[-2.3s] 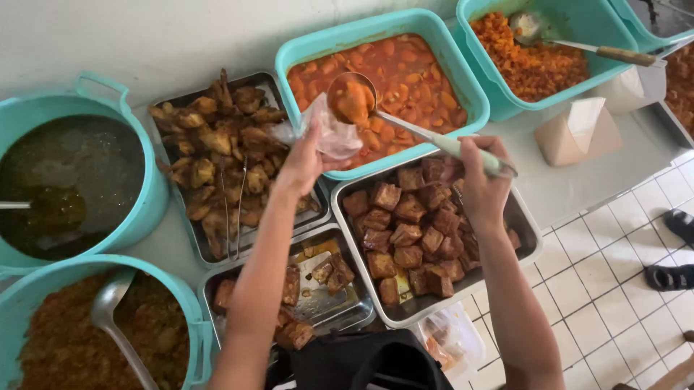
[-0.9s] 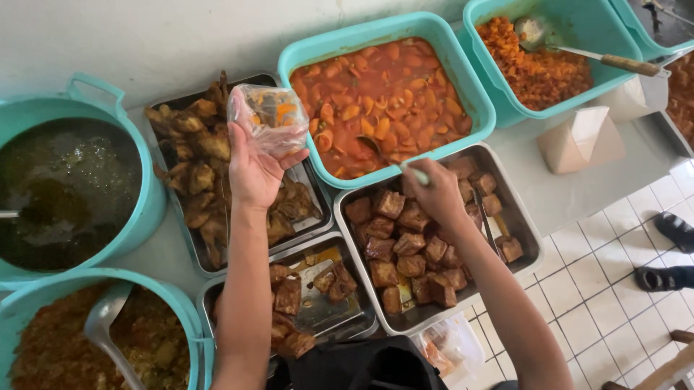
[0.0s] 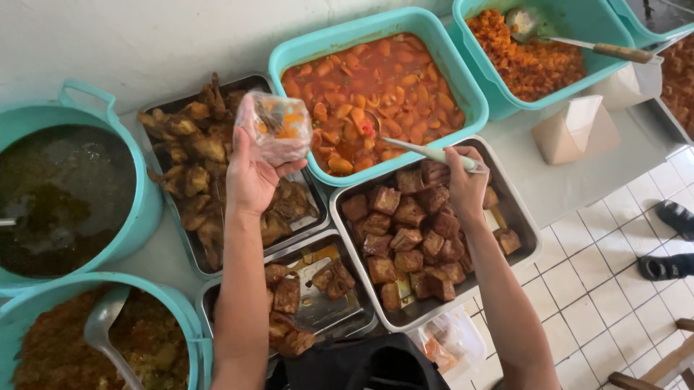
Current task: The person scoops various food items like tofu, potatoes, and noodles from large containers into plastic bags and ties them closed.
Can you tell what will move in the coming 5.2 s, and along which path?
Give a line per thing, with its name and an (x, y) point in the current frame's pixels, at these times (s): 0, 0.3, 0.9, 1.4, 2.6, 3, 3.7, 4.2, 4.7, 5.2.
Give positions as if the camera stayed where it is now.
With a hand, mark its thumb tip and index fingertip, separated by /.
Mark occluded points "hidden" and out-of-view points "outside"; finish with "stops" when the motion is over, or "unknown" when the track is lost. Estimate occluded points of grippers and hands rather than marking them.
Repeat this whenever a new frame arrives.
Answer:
ladle with pale green handle: (407, 145) (404, 150) (412, 150) (447, 126) (372, 184) stops
clear plastic bag of red stew: (275, 128) (285, 137) (296, 135) (329, 133) (405, 226) (518, 349) (493, 342) (495, 344) (551, 389) outside
left hand: (233, 124)/(251, 97) (244, 129)/(261, 103) (257, 128)/(273, 104) (305, 122)/(334, 118) (354, 201)/(393, 218) (483, 338)/(478, 341) (486, 335)/(482, 327) (507, 326)/(505, 317) outside/(605, 385) outside
right hand: (451, 148)/(449, 151) (447, 153)/(447, 155) (456, 152)/(452, 157) (522, 131)/(511, 134) (455, 227)/(444, 237) (568, 348)/(568, 348) (521, 333)/(523, 336) (544, 366)/(544, 361) (563, 379)/(574, 379) (644, 364)/(665, 389)

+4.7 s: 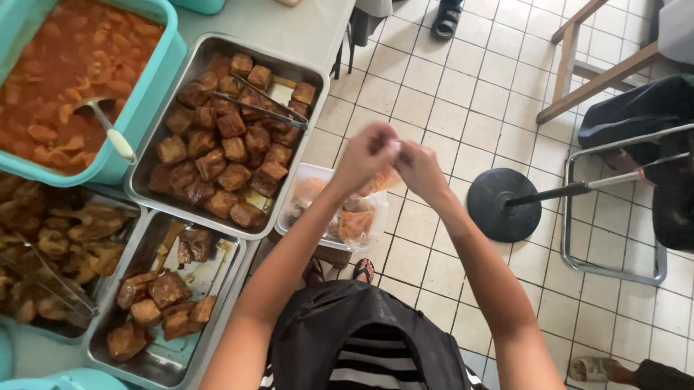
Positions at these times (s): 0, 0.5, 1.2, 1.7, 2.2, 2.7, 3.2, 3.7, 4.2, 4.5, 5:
clear plastic bag of red stew: (380, 177) (400, 202) (359, 200) (378, 208) (399, 180) (435, 189) (404, 157) (388, 196) (349, 308) (349, 314) (323, 259)
left hand: (395, 149)/(398, 138) (423, 167)/(422, 193) (394, 168)/(379, 191) (409, 184)/(392, 196) (428, 157)/(426, 157) (441, 158)/(444, 156) (411, 161)/(417, 154) (399, 181)/(396, 190) (359, 276)/(355, 275) (359, 299)/(358, 301) (315, 256)/(319, 262)
right hand: (389, 163)/(393, 156) (374, 92)/(398, 97) (387, 182)/(339, 179) (423, 188)/(415, 176) (443, 192)/(433, 185) (445, 175)/(455, 168) (412, 168)/(425, 154) (399, 184)/(404, 166) (357, 295)/(365, 291) (361, 294)/(364, 287) (335, 236)/(333, 232)

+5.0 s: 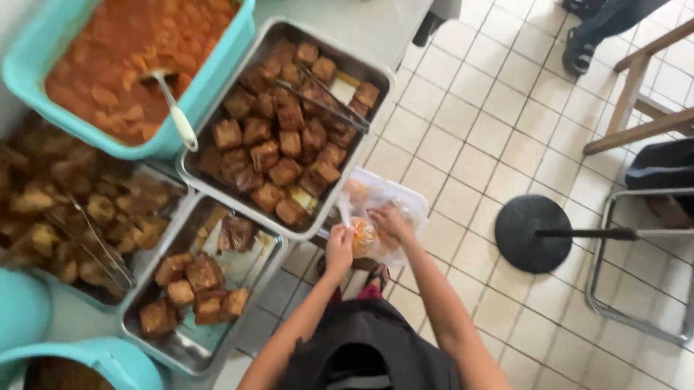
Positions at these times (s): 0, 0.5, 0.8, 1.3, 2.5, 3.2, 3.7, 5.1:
clear plastic bag of red stew: (359, 234) (349, 185) stops
clear plastic bag for diced potatoes: hidden (421, 162) (474, 138) (485, 89) outside outside outside outside
left hand: (353, 229)/(355, 235) (383, 197)/(384, 195) (466, 151)/(468, 146) (524, 87)/(513, 99) outside outside outside outside
right hand: (371, 215)/(369, 211) (452, 168)/(445, 165) (517, 157)/(506, 157) (509, 113)/(507, 96) outside outside outside outside

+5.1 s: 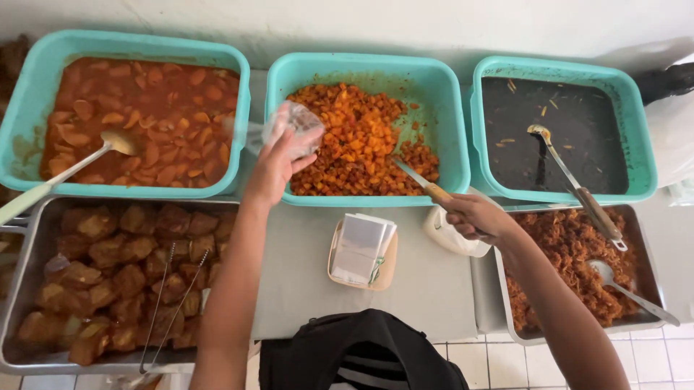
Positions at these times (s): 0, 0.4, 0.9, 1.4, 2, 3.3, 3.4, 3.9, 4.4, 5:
clear plastic bag for diced potatoes: (291, 132) (309, 128) (311, 122) (337, 122) (381, 89) (307, 126) (306, 119) (317, 217) (300, 250) (246, 192)
ladle with wooden handle: (421, 180) (445, 179) (434, 181) (457, 163) (450, 146) (410, 163) stops
left hand: (289, 124)/(284, 106) (318, 87)/(324, 101) (315, 82)/(319, 98) (331, 90)/(341, 87) (341, 81)/(357, 62) (264, 98)/(283, 86) (260, 82)/(276, 71) (343, 182)/(334, 148) (322, 196)/(318, 201) (233, 147)/(227, 150)
right hand: (444, 199)/(436, 202) (480, 209)/(468, 203) (464, 206)/(453, 203) (509, 203)/(486, 189) (484, 228)/(492, 191) (376, 98)/(365, 88) (358, 82)/(347, 78) (263, 170)/(251, 143) (336, 169)/(227, 206) (297, 155)/(309, 179)

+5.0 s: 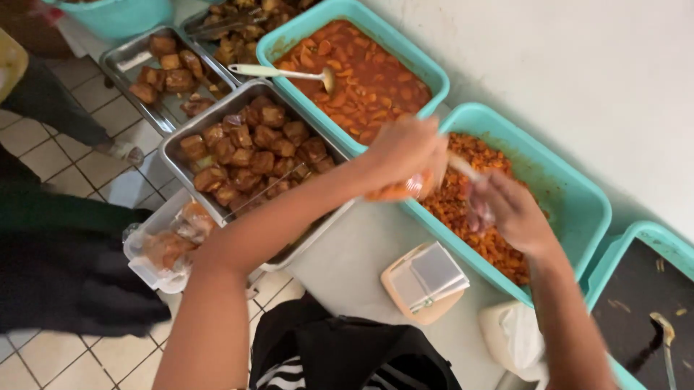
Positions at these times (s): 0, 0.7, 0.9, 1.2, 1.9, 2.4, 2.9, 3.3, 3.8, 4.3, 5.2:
clear plastic bag for diced potatoes: (410, 182) (426, 165) (420, 160) (421, 155) (414, 182) (424, 185) (267, 242) (150, 239) (183, 249) stops
left hand: (435, 145)/(428, 145) (423, 151)/(428, 143) (412, 152)/(418, 144) (426, 152)/(434, 143) (424, 153)/(425, 157) (440, 156)/(439, 156) (241, 232)/(241, 221) (132, 230)/(130, 237) (129, 237)/(111, 221) (320, 238)/(328, 232) (437, 272)/(437, 266)
right hand: (480, 179)/(473, 202) (416, 177)/(433, 149) (412, 161)/(433, 140) (426, 162)/(441, 149) (432, 155)/(438, 141) (439, 164)/(435, 170) (353, 219)/(350, 217) (386, 221)/(382, 227) (413, 246)/(415, 248) (438, 273)/(451, 267) (444, 264)/(445, 269)

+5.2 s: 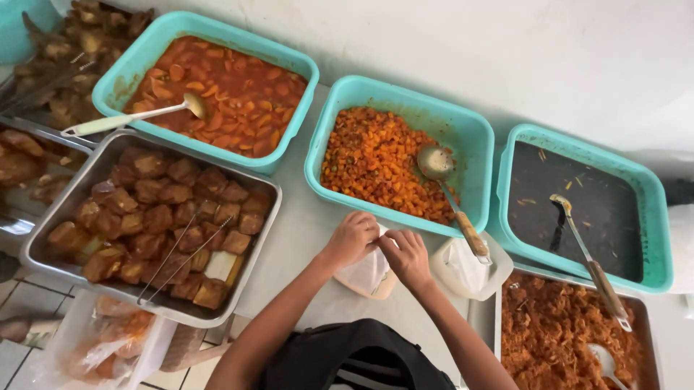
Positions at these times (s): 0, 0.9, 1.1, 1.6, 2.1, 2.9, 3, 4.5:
empty clear plastic bag: (374, 241) (381, 223) (349, 226) (291, 265) (279, 277) (365, 252) (375, 253) (326, 175)
left hand: (379, 246)/(377, 240) (343, 211)/(351, 184) (297, 186)/(307, 171) (285, 268)/(311, 271) (264, 275)/(271, 267) (342, 245)/(344, 241) (349, 229)/(353, 252) (308, 180)/(317, 152)
right hand: (379, 238)/(382, 243) (406, 243)/(402, 233) (380, 248)/(374, 242) (315, 277)/(316, 254) (288, 276)/(295, 284) (401, 248)/(408, 252) (405, 254)/(415, 239) (459, 226)/(476, 237)

